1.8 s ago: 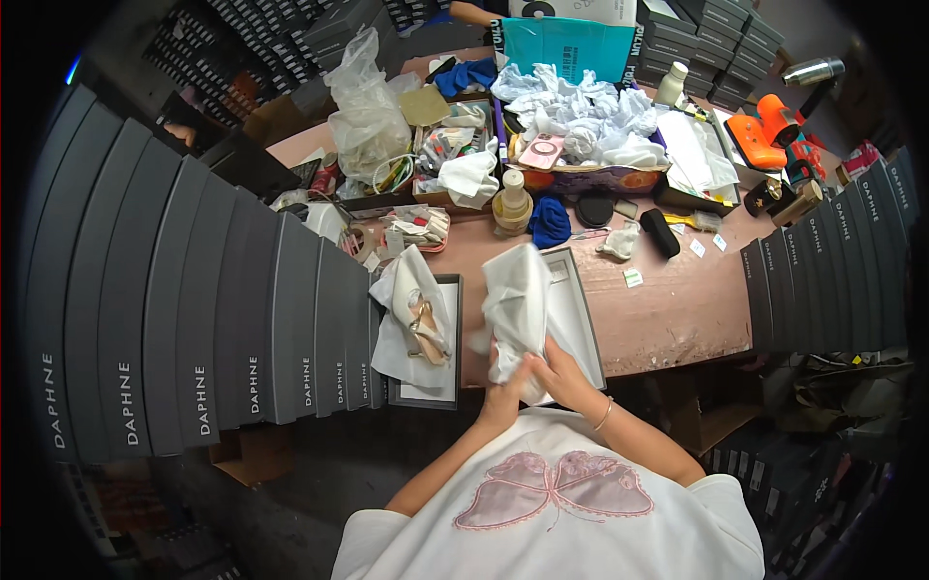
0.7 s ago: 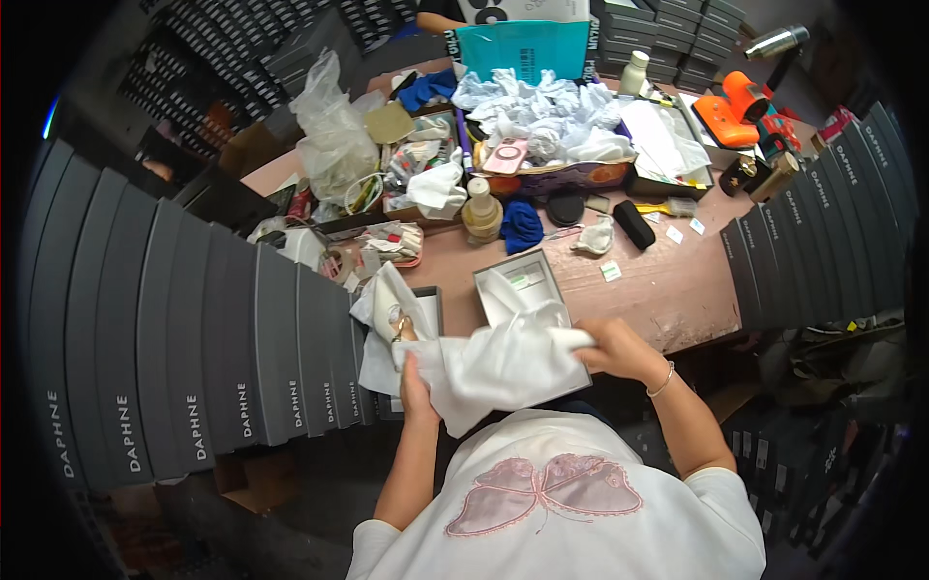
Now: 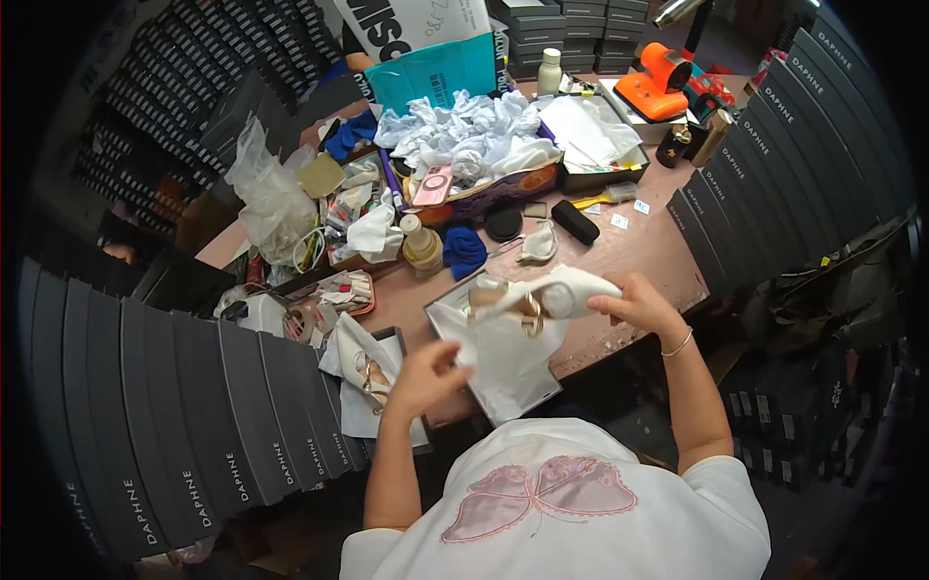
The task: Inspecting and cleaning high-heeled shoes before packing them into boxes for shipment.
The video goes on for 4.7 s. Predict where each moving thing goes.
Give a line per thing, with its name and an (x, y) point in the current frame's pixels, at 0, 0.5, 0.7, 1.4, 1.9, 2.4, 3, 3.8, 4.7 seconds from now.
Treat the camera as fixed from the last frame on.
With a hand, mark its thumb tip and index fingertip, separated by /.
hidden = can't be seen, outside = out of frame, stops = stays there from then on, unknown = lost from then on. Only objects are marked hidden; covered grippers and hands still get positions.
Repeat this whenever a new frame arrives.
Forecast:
white slingback high-heeled shoe: (549, 296) (458, 395) (460, 399) (459, 386) (461, 406) (484, 395) (484, 409) (469, 402) (464, 399)
white shoe toe insert: (556, 297) (478, 359) (451, 379) (461, 354) stops
left hand: (465, 369)/(456, 344) (428, 382)/(470, 378) (429, 391)/(462, 380) (438, 391)/(465, 375) (425, 358)/(442, 355) (445, 347)/(464, 349) (436, 352)/(450, 352) (425, 346)/(441, 353) (426, 377)/(446, 369)
right hand: (584, 304)/(591, 303) (465, 391)/(456, 376) (469, 395)/(465, 383) (432, 394)/(446, 383) (473, 436)/(472, 415) (449, 389)/(466, 374) (447, 390)/(458, 380) (467, 425)/(456, 390) (440, 429)/(456, 400)

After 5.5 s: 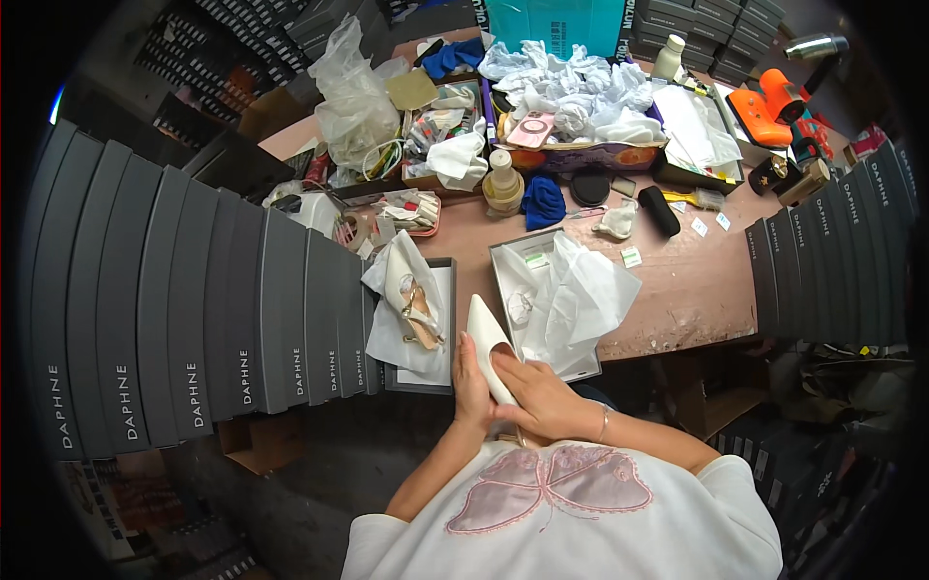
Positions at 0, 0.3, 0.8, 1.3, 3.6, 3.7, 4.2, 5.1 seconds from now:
white slingback high-heeled shoe: (496, 362) (488, 368) (484, 365) (508, 357) (512, 333) (514, 337) (510, 294) (463, 254)
black cleaning sponge: (658, 212) (658, 212) (658, 212) (658, 212) (658, 212) (658, 212) (658, 212) (514, 309)
white shoe toe insert: (520, 307) (515, 310) (506, 315) (511, 337) hidden hidden hidden hidden
left hand: (457, 337)/(487, 333) (453, 337)/(496, 332) (479, 369)/(472, 336) (506, 368)/(496, 322) (459, 335)/(520, 333) (470, 354)/(523, 355) (501, 320)/(525, 319) (468, 273)/(500, 279)
right hand: (497, 402)/(502, 376) (523, 296)/(517, 286) (526, 320)/(524, 301) (518, 367)/(514, 359) (536, 398)/(534, 385) (539, 405)/(535, 392) (669, 210)/(679, 205) (543, 328)/(525, 294)

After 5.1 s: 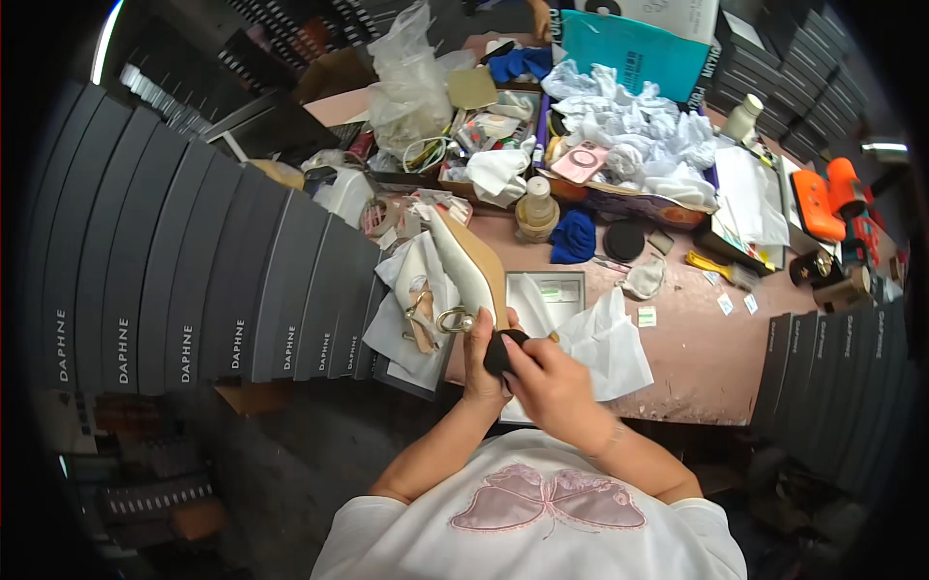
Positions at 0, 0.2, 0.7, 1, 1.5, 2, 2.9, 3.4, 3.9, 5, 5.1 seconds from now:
white slingback high-heeled shoe: (472, 283) (446, 287) (446, 296) (448, 299) (436, 315) (464, 300) (543, 342) stops
white slingback high-heeled shoe: (417, 302) (417, 302) (417, 302) (417, 302) (417, 302) (417, 302) (421, 307) (435, 313) (413, 303) (458, 322) (464, 318)
black cleaning sponge: (505, 352) (512, 401) (466, 357) (467, 369) (518, 407) (496, 435) (498, 419) (454, 391) (487, 396) (513, 379) (480, 372)
left hand: (473, 302)/(504, 315) (436, 288)/(476, 298) (429, 318)/(472, 319) (443, 322)/(480, 328) (412, 352)/(462, 315) (455, 341)/(491, 315) (410, 322)/(431, 323) (433, 335)/(453, 340) (416, 322)/(444, 325) (451, 333)/(472, 323) (455, 330)/(473, 318)
right hand: (528, 378)/(519, 344) (520, 419)/(510, 388) (479, 391)/(468, 357) (483, 401)/(467, 373) (523, 422)/(524, 384) (503, 442)/(495, 416) (503, 431)/(502, 400) (461, 420)/(453, 394) (479, 411)/(485, 379) (514, 403)/(516, 370) (486, 410)/(480, 382)

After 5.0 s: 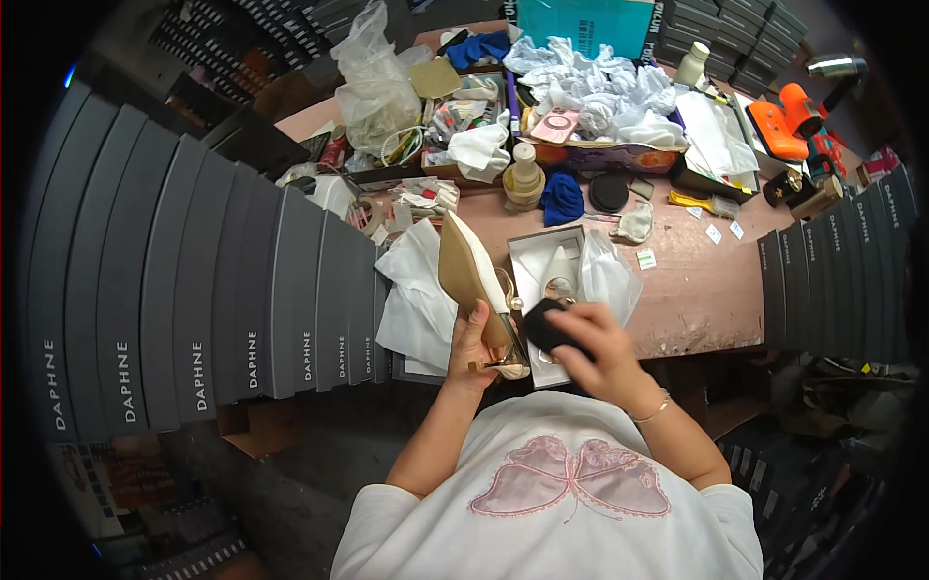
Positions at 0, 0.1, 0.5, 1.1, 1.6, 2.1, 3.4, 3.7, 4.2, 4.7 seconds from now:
white slingback high-heeled shoe: (478, 290) (484, 284) (469, 283) (505, 302) (588, 280) (630, 292) (575, 413) (520, 446) (525, 386) (541, 358)
white translucent shoe bag: (417, 297) (417, 297) (417, 297) (417, 297) (430, 290) (430, 298) (464, 340) (465, 372) (512, 365) (528, 345)
black cleaning sponge: (550, 326) (514, 331) (583, 313) (658, 218) stops
left hand: (475, 301)/(490, 289) (478, 297)/(490, 285) (455, 279)/(478, 280) (525, 325)/(503, 305) (420, 241)/(398, 231) (408, 240)/(400, 231) (432, 340)/(434, 327) (486, 386)/(495, 369) (532, 421)/(542, 406) (588, 442)/(574, 414)
right hand: (558, 350)/(554, 314) (529, 368)/(519, 338) (594, 333)/(592, 300) (615, 223)/(628, 187) (599, 340)/(581, 325) (642, 332)/(601, 324) (611, 402)/(567, 413) (538, 444)/(527, 433) (520, 393)/(514, 373) (501, 382)/(491, 352)

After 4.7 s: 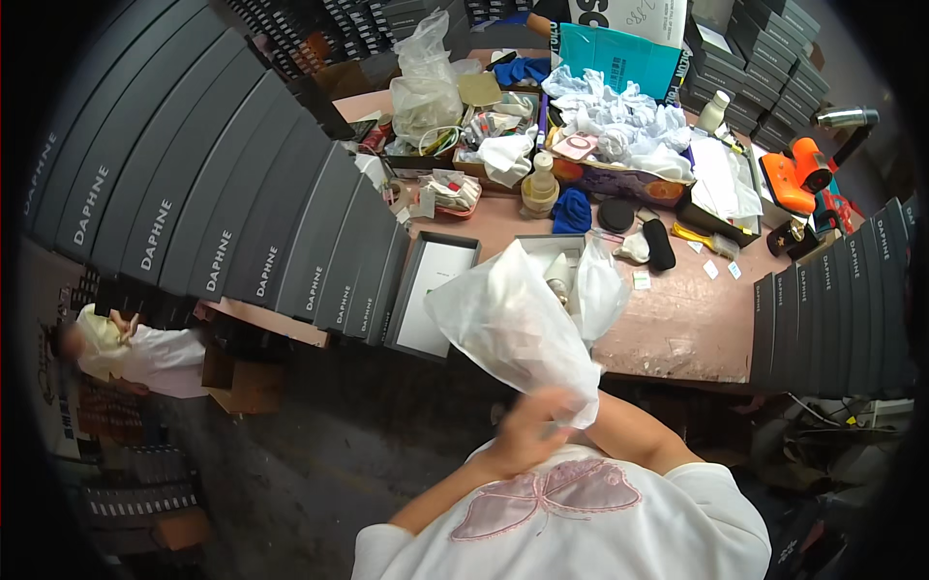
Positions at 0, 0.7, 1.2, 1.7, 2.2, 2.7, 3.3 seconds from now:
white slingback high-heeled shoe: (559, 278) (553, 291) (516, 243) (465, 256) (512, 281) (617, 310) (660, 342)
white slingback high-heeled shoe: (523, 333) (640, 319) (667, 332) hidden hidden hidden hidden
white translucent shoe bag: (601, 287) (601, 287) (556, 232) (529, 254) (574, 269) (540, 293) (570, 252)
white translucent shoe bag: (512, 322) (636, 313) (665, 330) (552, 347) stops
left hand: (555, 422)/(545, 386) (554, 345)/(531, 313) (517, 294)/(514, 271) (487, 312)/(456, 280) (519, 325)/(506, 306) (517, 314)/(517, 302) (591, 190)/(578, 212)
right hand: (482, 356)/(479, 327) (648, 335)/(644, 316) (652, 357)/(659, 326) (532, 340)/(539, 303) (554, 322)/(566, 327) (603, 351)/(621, 320) (660, 374)/(639, 354)

